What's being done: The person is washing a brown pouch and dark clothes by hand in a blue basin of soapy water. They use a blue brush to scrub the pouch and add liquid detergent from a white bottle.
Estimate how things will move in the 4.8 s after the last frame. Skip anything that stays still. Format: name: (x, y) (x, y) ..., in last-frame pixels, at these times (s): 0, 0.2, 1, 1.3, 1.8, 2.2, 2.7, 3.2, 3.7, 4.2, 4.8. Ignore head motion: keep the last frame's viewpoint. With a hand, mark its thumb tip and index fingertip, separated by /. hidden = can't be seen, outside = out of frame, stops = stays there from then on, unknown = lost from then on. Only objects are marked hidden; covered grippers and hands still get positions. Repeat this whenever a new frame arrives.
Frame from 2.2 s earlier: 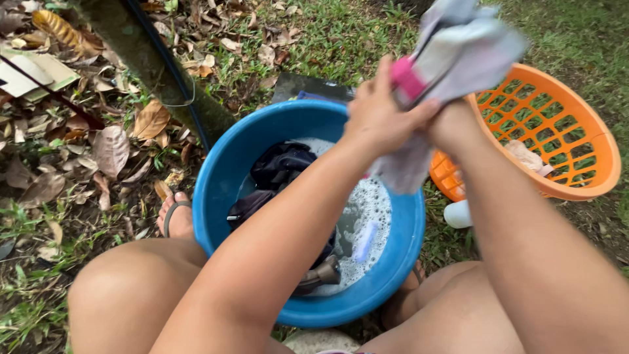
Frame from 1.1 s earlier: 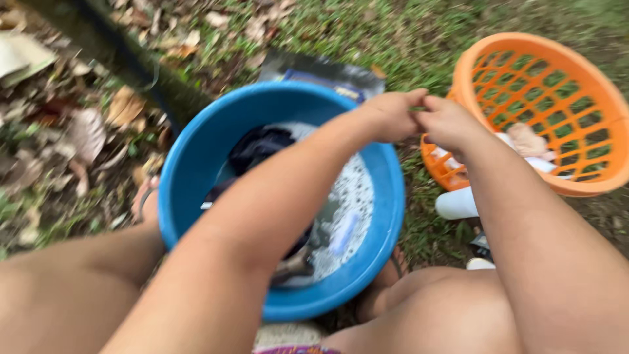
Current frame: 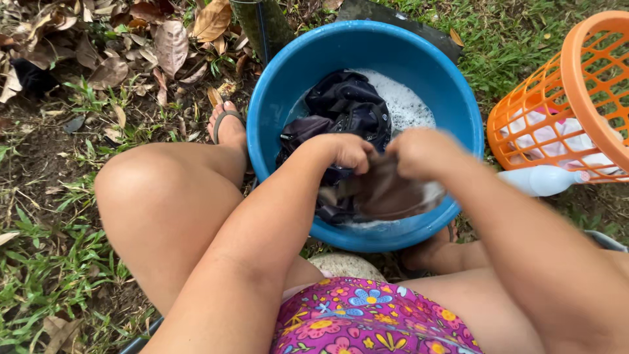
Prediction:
brown zip pouch with strap: (391, 189) (413, 172) (611, 27) (466, 72) (452, 96) (449, 110) (394, 92) (376, 146) (370, 141) (370, 147) (368, 157)
blue scrub brush: (416, 185) (416, 185) (416, 185) (416, 185) (416, 185) (416, 185) (416, 185) (418, 166) (421, 149) (423, 135) (407, 154)
left hand: (360, 171)/(376, 161) (382, 155)/(400, 141) unknown
right hand: (412, 166)/(392, 159) (449, 138)/(422, 129) outside (523, 13)/(500, 5) (496, 53)/(486, 42) (451, 71)/(456, 60) (419, 96)/(412, 85) (412, 150)/(420, 155) (403, 176)/(405, 190) (429, 123)/(421, 121) (396, 154)/(411, 145)

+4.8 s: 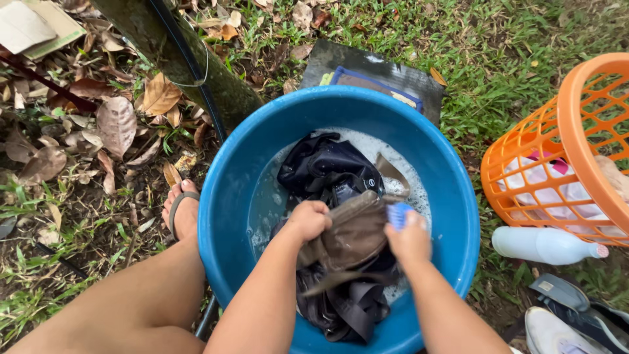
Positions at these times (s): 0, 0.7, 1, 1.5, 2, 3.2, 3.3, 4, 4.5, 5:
brown zip pouch with strap: (352, 232) (354, 184) (347, 186) (331, 183) (314, 189) (333, 191) (340, 201) (336, 227) (333, 214) (345, 193)
blue scrub brush: (398, 215) (395, 196) (393, 186) (414, 221) (412, 215) (345, 213) (377, 234) (387, 258) (376, 239) (377, 238)
left hand: (332, 224)/(331, 220) (332, 182)/(354, 179) (328, 168)/(358, 172) (321, 171)/(347, 168) (288, 164)/(318, 159) (338, 200)/(376, 201) (333, 190)/(368, 197) (330, 233)/(350, 231) (342, 235)/(361, 227) (298, 183)/(339, 172)
right hand: (385, 223)/(402, 210) (399, 177)/(378, 169) (392, 184)/(381, 172) (409, 216)/(431, 208) (412, 213)/(402, 210) (333, 221)/(368, 184) (357, 229)/(386, 200) (375, 240)/(395, 221) (359, 241)/(385, 205) (374, 223)/(359, 212)

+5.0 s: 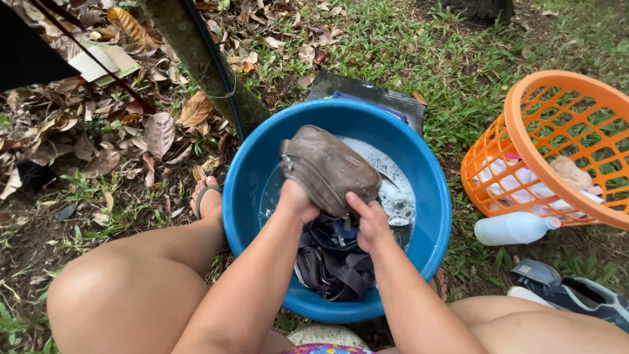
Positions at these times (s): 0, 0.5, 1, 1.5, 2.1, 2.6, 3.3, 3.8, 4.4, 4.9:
brown zip pouch with strap: (331, 169) (322, 174) (326, 191) (314, 174) (353, 179) (314, 173) (314, 171) (300, 169) (304, 170) (310, 172)
blue scrub brush: (352, 191) (355, 194) (344, 176) (349, 187) (313, 190) (351, 184) (372, 182) (346, 204) (329, 203) (407, 209)
left hand: (295, 157)/(326, 152) (307, 162)/(335, 161) (339, 169)/(359, 180) (302, 149)/(330, 145) (320, 166)/(342, 165) (298, 152)/(322, 146) (300, 160)/(322, 148) (285, 144)/(303, 142) (289, 141)/(310, 136) (282, 145)/(302, 141)
right hand: (355, 192)/(345, 189) (349, 193)/(371, 169) (336, 187)/(358, 159) (316, 209)/(339, 176) (301, 217)/(314, 180) (338, 201)/(367, 170) (358, 192)/(386, 167) (338, 213)/(356, 185) (321, 214)/(336, 181) (397, 206)/(425, 196)

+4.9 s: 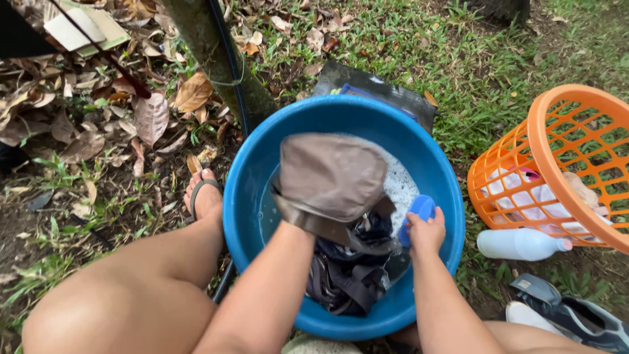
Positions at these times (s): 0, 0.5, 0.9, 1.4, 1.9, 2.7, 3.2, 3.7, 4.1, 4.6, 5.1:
brown zip pouch with strap: (331, 177) (335, 179) (333, 176) (323, 172) (337, 164) (338, 173) (339, 169) (333, 182) (352, 188) (345, 187) (371, 176)
blue scrub brush: (418, 217) (414, 232) (409, 241) (396, 178) (373, 195) (387, 211) (363, 208) (357, 149) (404, 213) (395, 211) (364, 183)
left hand: (303, 145)/(324, 142) (322, 158)/(341, 161) (320, 162)/(340, 164) (301, 156)/(326, 152) (306, 144)/(344, 137) (317, 153)/(345, 147) (318, 149)/(343, 143) (334, 152)/(356, 144) (332, 156)/(348, 145) (333, 159)/(344, 146) (376, 198)/(383, 180)
right hand: (409, 213)/(437, 205) (403, 236)/(419, 232) (400, 244)/(410, 246) (413, 174)/(397, 164) (361, 203)/(382, 178) (369, 215)/(392, 189) (350, 218)/(371, 189) (349, 168)/(376, 135) (392, 216)/(411, 197) (387, 204)/(406, 188) (358, 204)/(373, 164)

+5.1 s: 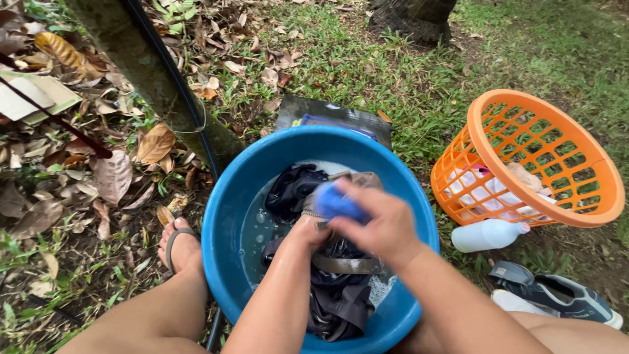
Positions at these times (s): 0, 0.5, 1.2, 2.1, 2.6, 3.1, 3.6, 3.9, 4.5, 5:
brown zip pouch with strap: (344, 195) (332, 216) (327, 221) (321, 216) (328, 201) (330, 196) (342, 196) (326, 195) (306, 195) (298, 191)
blue scrub brush: (339, 203) (393, 203) (370, 208) (391, 219) (380, 202) (365, 193) (330, 219) (397, 200) (381, 233) (321, 180)
left hand: (352, 215)/(355, 196) (358, 223)/(365, 210) (351, 223)/(364, 214) (300, 172)/(307, 168) (329, 172)/(340, 171) (340, 177)/(354, 172) (348, 186)/(363, 183) (328, 164)/(335, 172) (303, 175)/(313, 178) (296, 173)/(309, 174)
right hand: (337, 223)/(344, 183) (392, 199)/(390, 184) (362, 221)/(371, 193) (385, 211)/(388, 198) (369, 202)/(377, 180) (353, 207)/(367, 172) (330, 236)/(336, 198) (386, 210)/(404, 189) (374, 235)/(381, 233) (332, 186)/(318, 161)

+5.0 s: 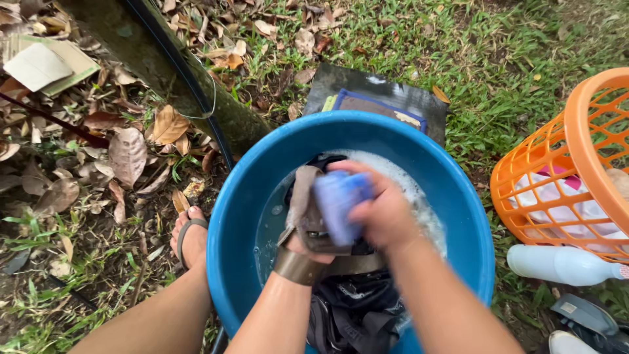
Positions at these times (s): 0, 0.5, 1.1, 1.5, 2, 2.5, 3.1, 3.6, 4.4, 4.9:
brown zip pouch with strap: (313, 208) (319, 222) (340, 238) (335, 198) (348, 210) (342, 201) (315, 197) (305, 194) (359, 212) (415, 252)
blue scrub brush: (341, 205) (381, 214) (389, 221) (324, 230) (406, 194) (405, 162) (415, 252) (419, 224) (410, 255) hidden
left hand: (312, 185)/(329, 187) (293, 184)/(327, 188) (326, 186)/(358, 184) (292, 180)/(322, 164) (325, 189)/(361, 177) (285, 175)/(325, 156) (282, 186)/(333, 169) (291, 189)/(325, 172) (336, 203)/(372, 193) (397, 226)/(428, 233)
right hand: (353, 218)/(340, 174) (366, 214)/(384, 188) (379, 216)/(396, 193) (317, 253)/(339, 207) (388, 218)/(413, 186) (403, 203)/(413, 161) (407, 252)/(417, 246) (454, 210)/(406, 199) (410, 244)/(425, 235) (575, 242)/(602, 235)

